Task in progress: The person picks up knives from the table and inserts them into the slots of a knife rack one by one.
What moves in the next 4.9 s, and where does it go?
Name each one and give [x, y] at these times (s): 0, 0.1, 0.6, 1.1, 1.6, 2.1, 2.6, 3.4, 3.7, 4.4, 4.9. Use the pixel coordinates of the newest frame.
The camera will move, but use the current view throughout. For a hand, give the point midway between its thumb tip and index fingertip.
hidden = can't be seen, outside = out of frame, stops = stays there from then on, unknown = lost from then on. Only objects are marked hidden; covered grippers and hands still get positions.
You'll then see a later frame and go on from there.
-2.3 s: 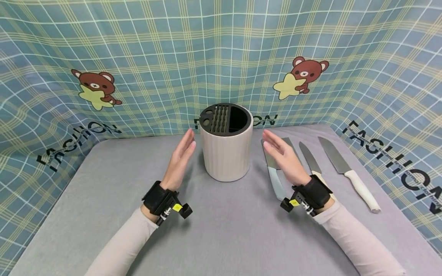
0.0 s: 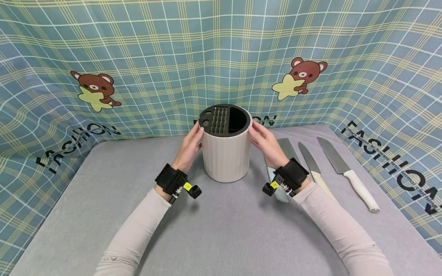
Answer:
white cylindrical knife rack with black top: [226, 143] [226, 143] [227, 142] [228, 148] [229, 156] [230, 162] stops
left hand: [200, 123] [200, 123] [202, 122] [202, 127] [203, 138] [203, 146] [202, 149] unknown
right hand: [251, 124] [251, 123] [254, 122] [257, 127] [258, 133] [259, 140] unknown

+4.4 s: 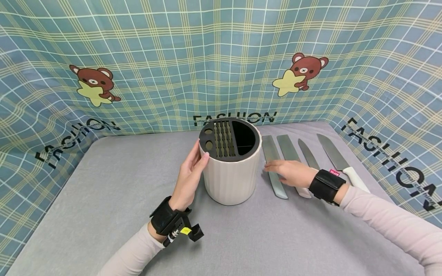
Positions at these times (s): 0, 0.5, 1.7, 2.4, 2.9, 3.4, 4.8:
knife with light blue handle: [272, 162] [272, 162] [273, 164] [272, 156] [274, 147] [279, 140] [290, 121]
right hand: [274, 174] [273, 177] [273, 179] [273, 170] [273, 156] [278, 145] [305, 111]

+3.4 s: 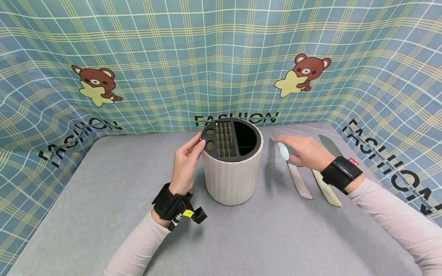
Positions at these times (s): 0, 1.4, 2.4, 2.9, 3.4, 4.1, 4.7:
knife with light blue handle: [280, 145] [292, 125] [317, 114] [330, 109] [335, 107] [319, 104] [302, 105]
right hand: [279, 147] [307, 114] [340, 102] [354, 99] [358, 98] [340, 95] [322, 94]

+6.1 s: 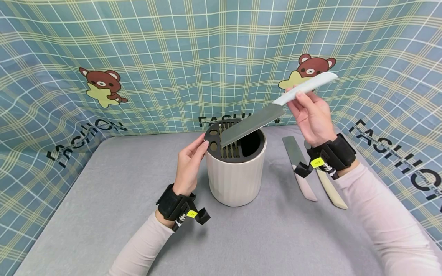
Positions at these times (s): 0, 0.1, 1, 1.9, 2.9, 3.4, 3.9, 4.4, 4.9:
knife with light blue handle: [279, 103] [278, 102] [263, 86] [242, 106] [225, 129] [224, 131] [222, 137] stops
right hand: [297, 90] [297, 87] [277, 65] [250, 88] [228, 120] [226, 124] [236, 117] [275, 123] [289, 148]

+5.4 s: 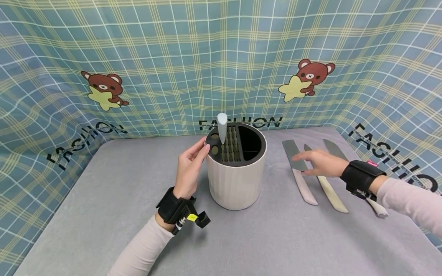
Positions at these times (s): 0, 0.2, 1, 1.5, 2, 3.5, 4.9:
knife with pink handle: [297, 169] [297, 169] [297, 169] [298, 172] [297, 173] [292, 158] [297, 145]
right hand: [298, 169] [302, 174] [300, 182] [300, 184] [297, 186] [291, 161] [296, 145]

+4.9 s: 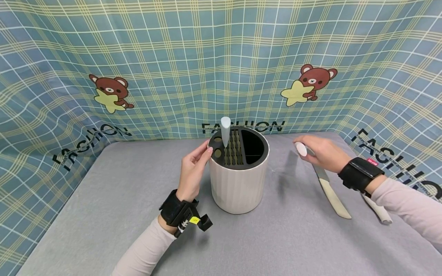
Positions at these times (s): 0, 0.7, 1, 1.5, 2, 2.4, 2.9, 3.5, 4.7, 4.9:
knife with pink handle: [299, 149] [303, 140] [305, 136] [310, 132] [316, 127] [321, 122] [326, 114] [327, 107] [305, 105] [300, 105]
right hand: [298, 149] [305, 138] [309, 132] [318, 125] [328, 120] [335, 113] [342, 106] [343, 98] [319, 95] [314, 95]

